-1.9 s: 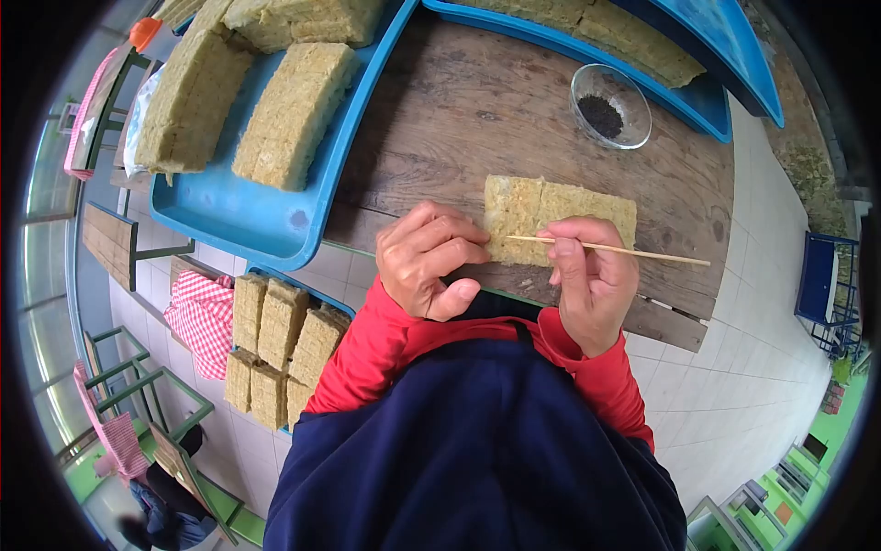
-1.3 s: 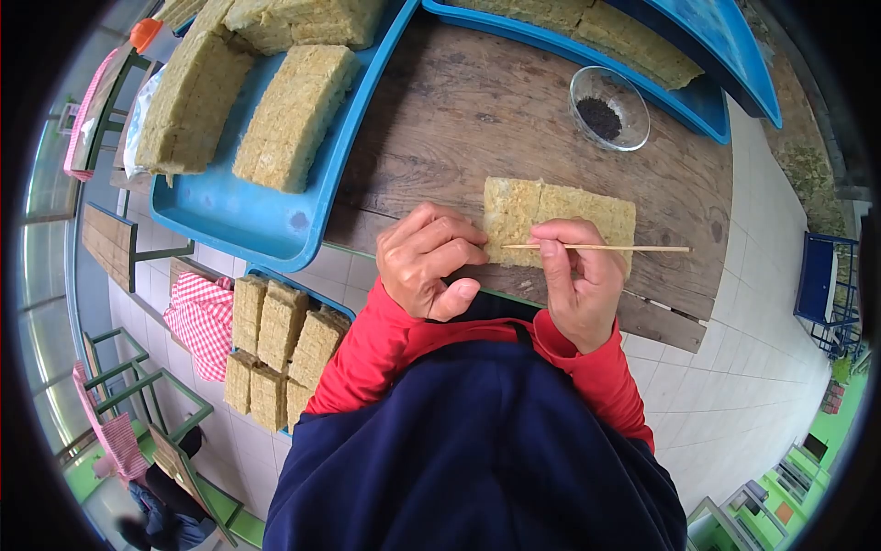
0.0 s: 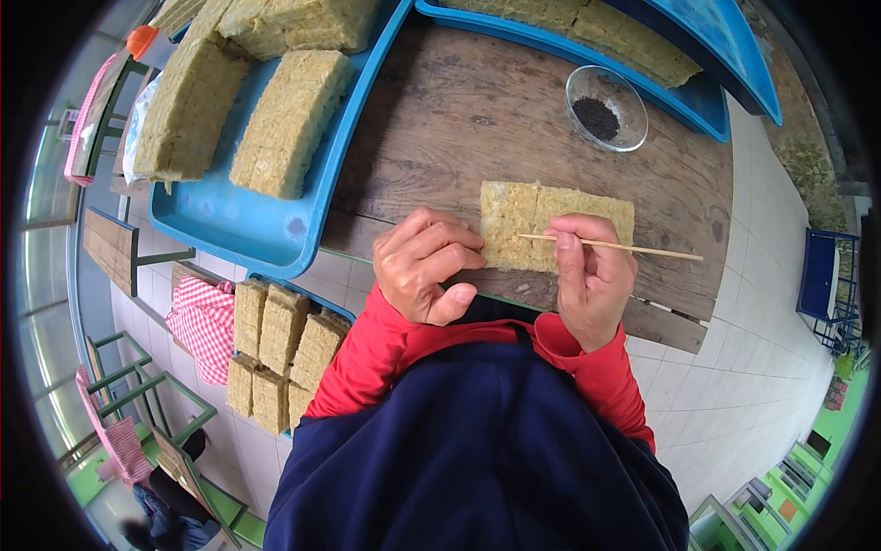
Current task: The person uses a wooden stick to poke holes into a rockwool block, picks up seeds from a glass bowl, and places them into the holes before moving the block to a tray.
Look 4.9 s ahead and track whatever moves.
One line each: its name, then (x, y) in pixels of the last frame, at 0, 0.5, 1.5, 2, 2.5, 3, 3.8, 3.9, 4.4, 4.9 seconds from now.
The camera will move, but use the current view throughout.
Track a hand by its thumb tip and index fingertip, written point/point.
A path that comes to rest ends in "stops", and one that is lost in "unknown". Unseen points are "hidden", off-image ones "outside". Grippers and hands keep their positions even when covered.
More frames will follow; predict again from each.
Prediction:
thin wooden stick: (611, 245) (620, 251) (699, 267) (694, 254) (666, 224) stops
right hand: (560, 228)/(553, 220) (566, 232)/(557, 226) (701, 258)/(678, 239) (681, 264)/(685, 238) (654, 242)/(656, 225) (679, 171)/(682, 152) (605, 102)/(601, 102) (604, 103)/(598, 101) (628, 106)/(630, 106) (542, 190)/(551, 182)

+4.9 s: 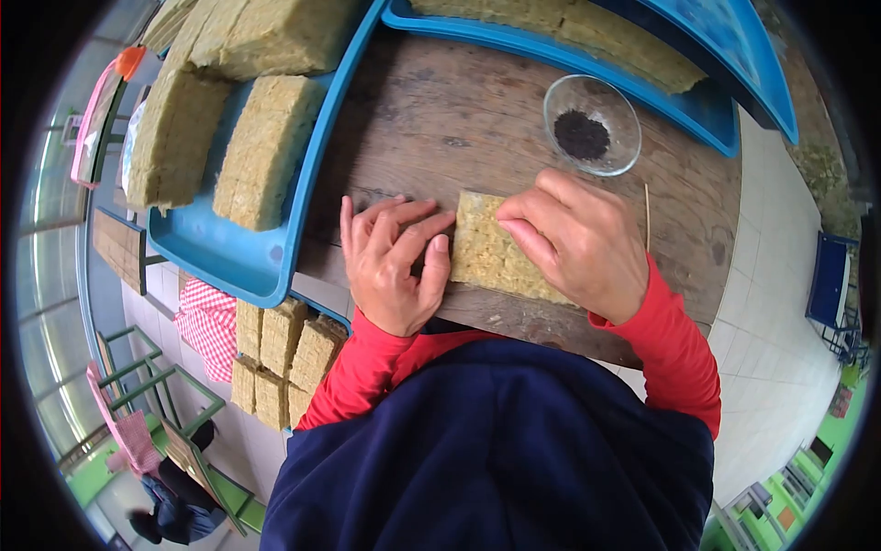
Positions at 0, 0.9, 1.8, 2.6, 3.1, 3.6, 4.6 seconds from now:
left hand: (439, 236)/(446, 215) (460, 255)/(454, 220) (471, 275)/(460, 234) (468, 269)/(457, 233) stops
right hand: (509, 225)/(518, 217) (515, 215)/(521, 207) (544, 233)/(546, 230) (561, 224)/(560, 219) (561, 223)/(557, 215) (585, 245)/(579, 238) (600, 234)/(595, 225)

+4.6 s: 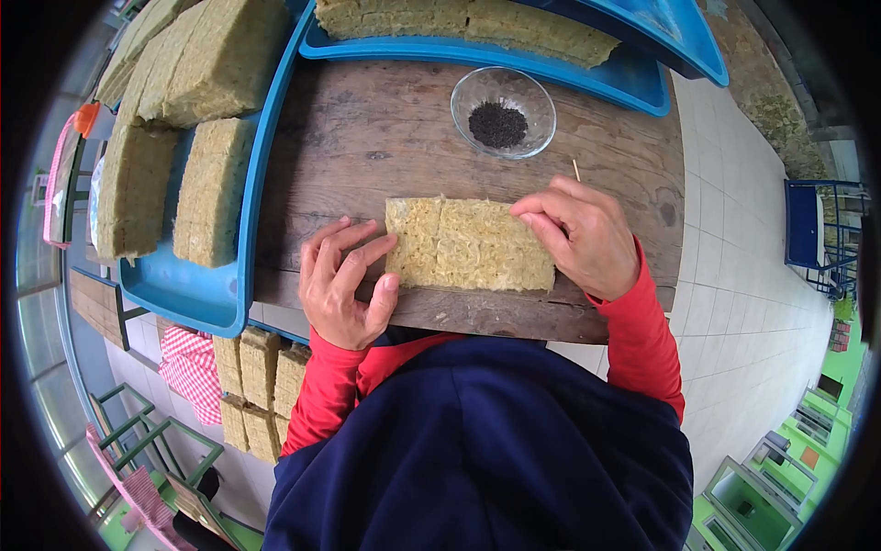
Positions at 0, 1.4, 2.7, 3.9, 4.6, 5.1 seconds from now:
thin wooden stick: (577, 175) (577, 175) (620, 244) (639, 236) (648, 221) (625, 224)
left hand: (398, 271)/(387, 239) (401, 272)/(390, 243) (387, 264)/(383, 241) (373, 267)/(376, 255) (394, 291)/(383, 265) (397, 290)/(385, 267)
right hand: (529, 216)/(522, 208) (447, 197)/(451, 192) (622, 251)/(618, 243) (619, 246)/(614, 240) (582, 215)/(576, 206) (561, 219)/(557, 214)

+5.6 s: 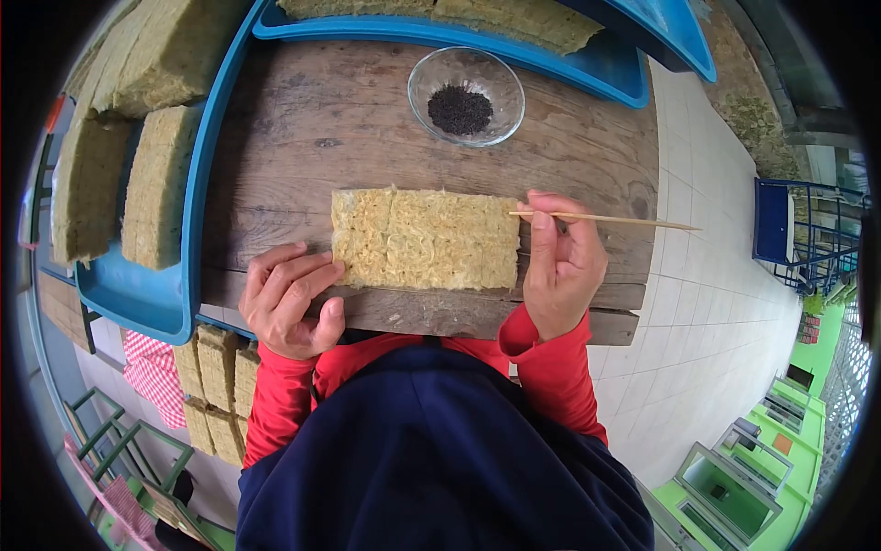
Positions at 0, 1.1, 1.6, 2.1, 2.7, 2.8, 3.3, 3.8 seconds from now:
thin wooden stick: (606, 219) (596, 214) (598, 207) (593, 209) (596, 225) (596, 225) (581, 223) (591, 221)
right hand: (533, 211)/(529, 201) (528, 210)/(526, 200) (530, 209)/(525, 199) (529, 208)/(526, 198) (525, 224)/(522, 217) (525, 224)/(522, 217) (515, 224)/(512, 217) (522, 223)/(519, 214)

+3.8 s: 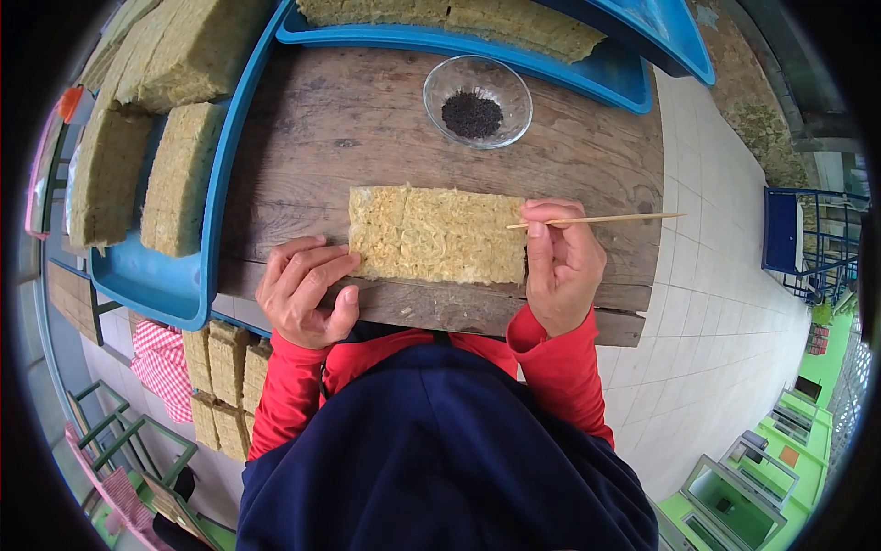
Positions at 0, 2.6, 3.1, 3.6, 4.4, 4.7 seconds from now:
thin wooden stick: (596, 219) (569, 197) (586, 229) (572, 218) (566, 214) (565, 213)
right hand: (530, 221)/(527, 213) (503, 204)/(497, 194) (508, 213)/(504, 205) (494, 214)/(490, 206) stops

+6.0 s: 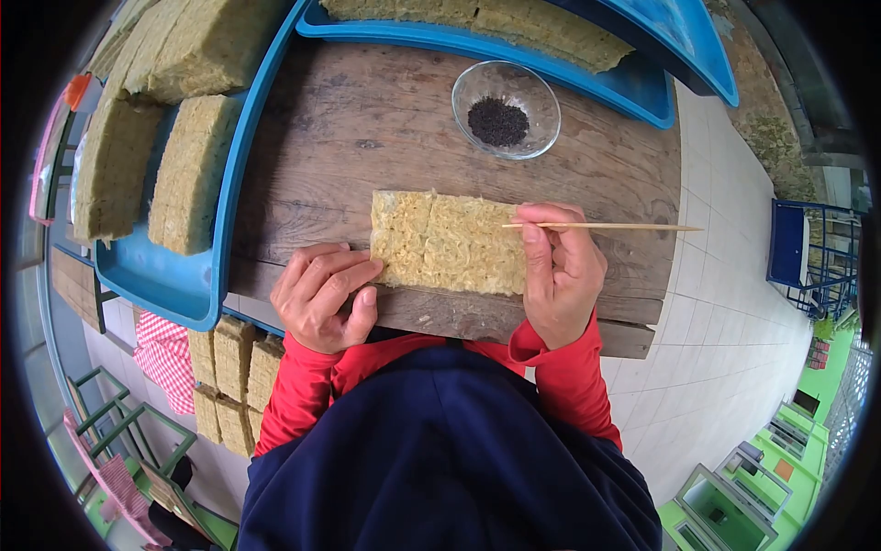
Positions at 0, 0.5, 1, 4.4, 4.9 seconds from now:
thin wooden stick: (603, 226) (625, 240) (581, 221) hidden (565, 212)
right hand: (521, 224)/(520, 214) (540, 219)/(535, 211) (500, 214)/(496, 205) unknown

